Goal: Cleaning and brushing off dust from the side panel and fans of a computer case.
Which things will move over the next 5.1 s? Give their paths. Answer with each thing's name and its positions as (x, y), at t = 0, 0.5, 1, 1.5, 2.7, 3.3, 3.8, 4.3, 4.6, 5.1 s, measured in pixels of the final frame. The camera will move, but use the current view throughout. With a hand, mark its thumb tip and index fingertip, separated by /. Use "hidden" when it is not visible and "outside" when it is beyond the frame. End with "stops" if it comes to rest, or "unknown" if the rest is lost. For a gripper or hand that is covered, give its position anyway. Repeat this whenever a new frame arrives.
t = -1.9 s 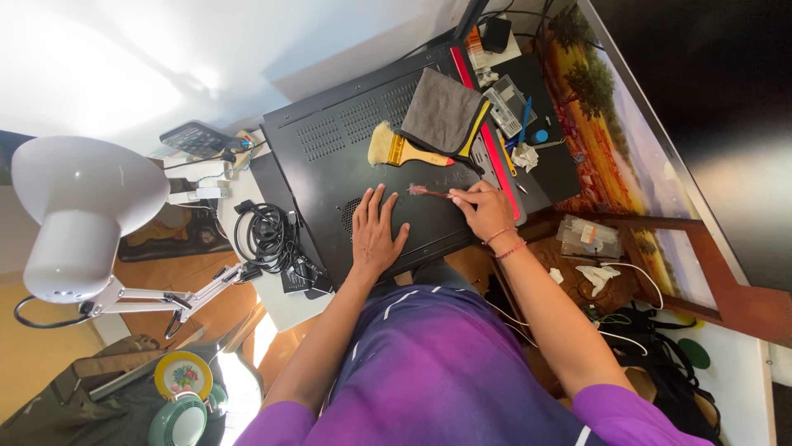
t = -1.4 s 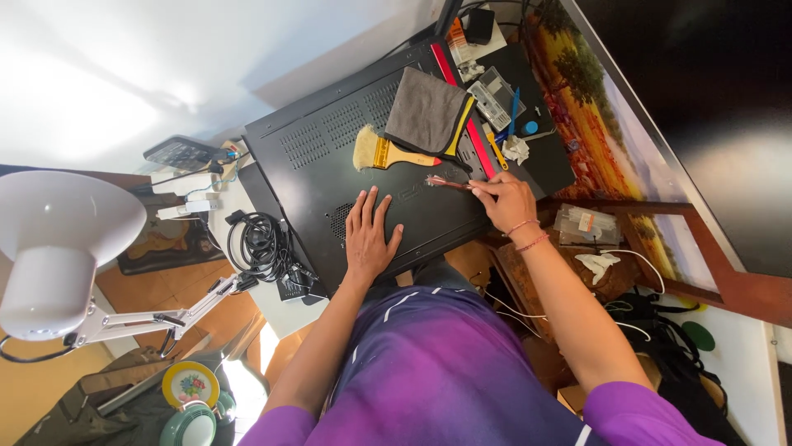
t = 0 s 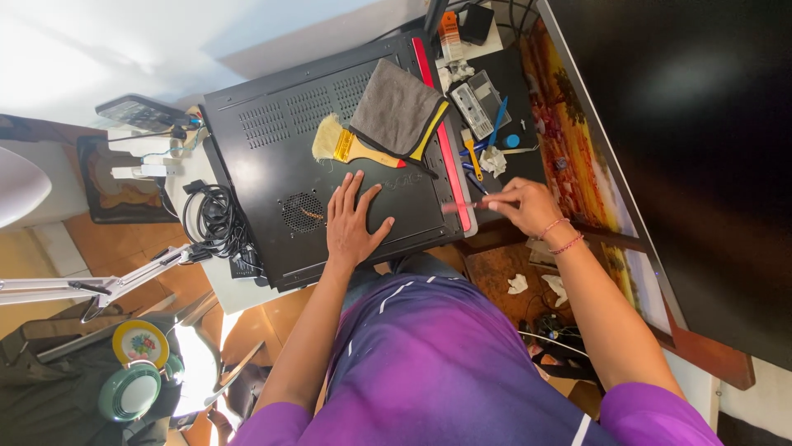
red toothbrush: (476, 206) (476, 214) (481, 219) (469, 223) (402, 260) (368, 276) (361, 278) (359, 277) (345, 285) (330, 284)
left hand: (391, 218)/(377, 185) (394, 215)/(380, 183) (393, 214)/(380, 182) (389, 215)/(376, 183) (294, 292)/(302, 259) (295, 293)/(303, 259) (295, 294)/(303, 260) (297, 294)/(303, 261) (291, 297)/(293, 258) (263, 304)/(262, 269)
right hand: (494, 202)/(486, 195) (492, 210)/(485, 202) (498, 214)/(493, 205) (486, 225)/(482, 215) (419, 271)/(424, 274) (377, 289)/(384, 288) (373, 292)/(378, 293) (371, 291)/(378, 290) (363, 295)/(367, 290) (341, 289)/(346, 281)

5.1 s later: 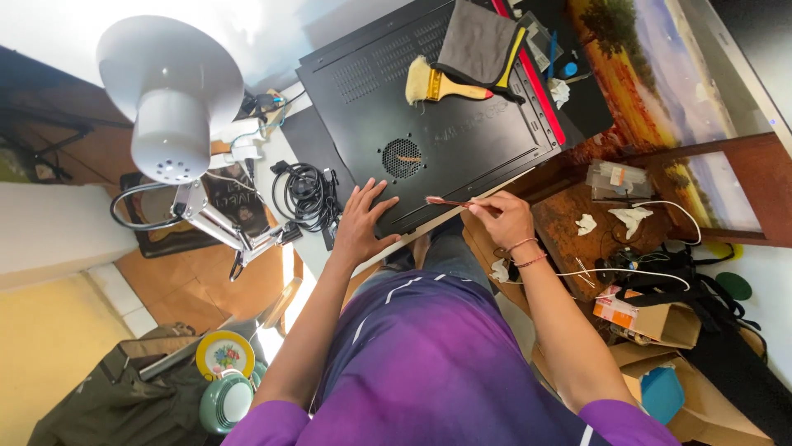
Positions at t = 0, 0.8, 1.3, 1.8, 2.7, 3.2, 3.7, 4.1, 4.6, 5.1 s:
red toothbrush: (459, 204) (433, 214) (423, 208) (409, 214) (412, 127) (413, 120) stops
wide paintbrush with red-tipped wooden handle: (443, 85) (443, 85) (443, 85) (443, 85) (443, 85) (427, 76) (426, 96) (416, 145) (403, 186) (399, 169)
left hand: (396, 237)/(395, 198) (398, 240)/(395, 199) (396, 243)/(365, 194) (397, 246)/(357, 202) (389, 218)/(354, 202) (384, 200)/(353, 185) (375, 208)/(351, 198) (374, 204)/(351, 191) (363, 201)/(354, 185) (366, 204)/(356, 183)
right hand: (470, 207)/(473, 201) (444, 217)/(445, 211) (433, 214)/(436, 207) (422, 211)/(421, 202) (424, 131)/(423, 127) (447, 93)/(445, 72) (443, 91)/(449, 81) (425, 140)/(415, 128) (408, 194)/(400, 190) (402, 190)/(394, 183)

